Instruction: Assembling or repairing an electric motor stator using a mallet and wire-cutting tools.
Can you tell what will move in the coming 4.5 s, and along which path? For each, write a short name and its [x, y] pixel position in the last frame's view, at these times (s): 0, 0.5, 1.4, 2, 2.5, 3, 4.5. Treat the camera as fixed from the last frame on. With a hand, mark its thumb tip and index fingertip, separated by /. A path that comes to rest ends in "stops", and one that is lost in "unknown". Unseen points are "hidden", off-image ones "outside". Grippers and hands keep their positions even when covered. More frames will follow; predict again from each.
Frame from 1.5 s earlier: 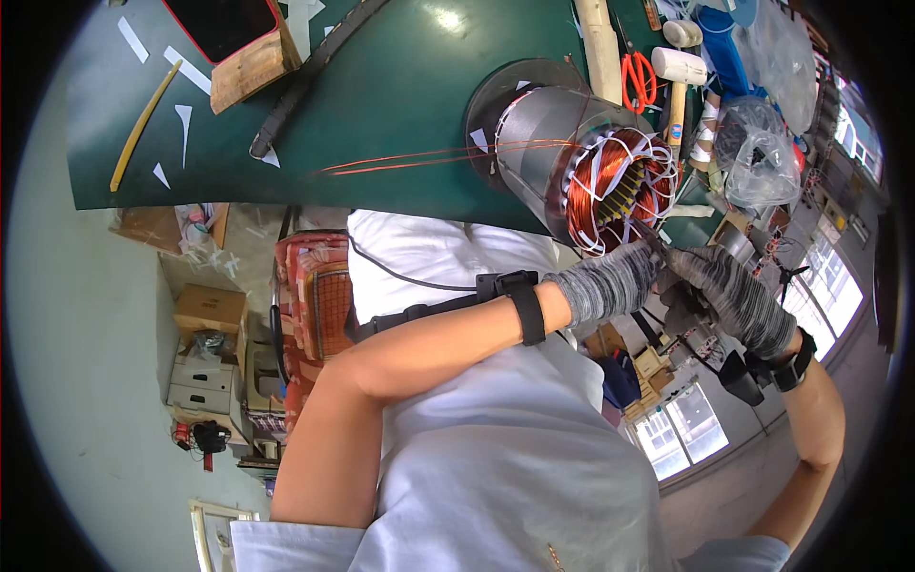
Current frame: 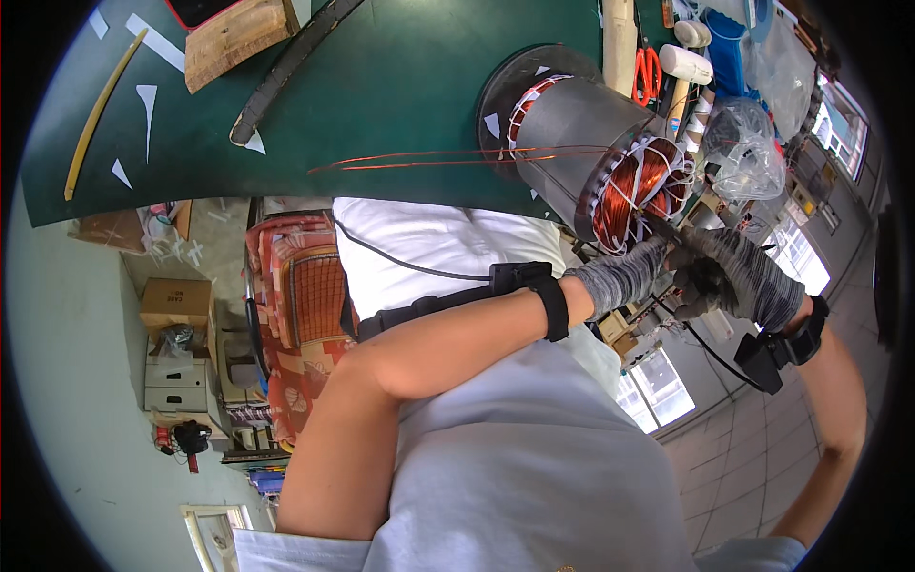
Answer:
dark metal cutting snips: [669, 233] [651, 229] [656, 237] [665, 235] [670, 235] [669, 236] [666, 185]
left hand: [641, 262]/[647, 250] [623, 274]/[631, 261] [610, 263]/[615, 247] [632, 257]/[648, 243] [648, 246]/[655, 250] [658, 243]/[669, 253] [623, 336]/[610, 317]
right hand: [695, 230]/[678, 266] [673, 256]/[676, 252] [660, 255]/[668, 242] [674, 249]/[670, 261] [677, 249]/[669, 270] [677, 250]/[678, 272] [631, 204]/[641, 187]

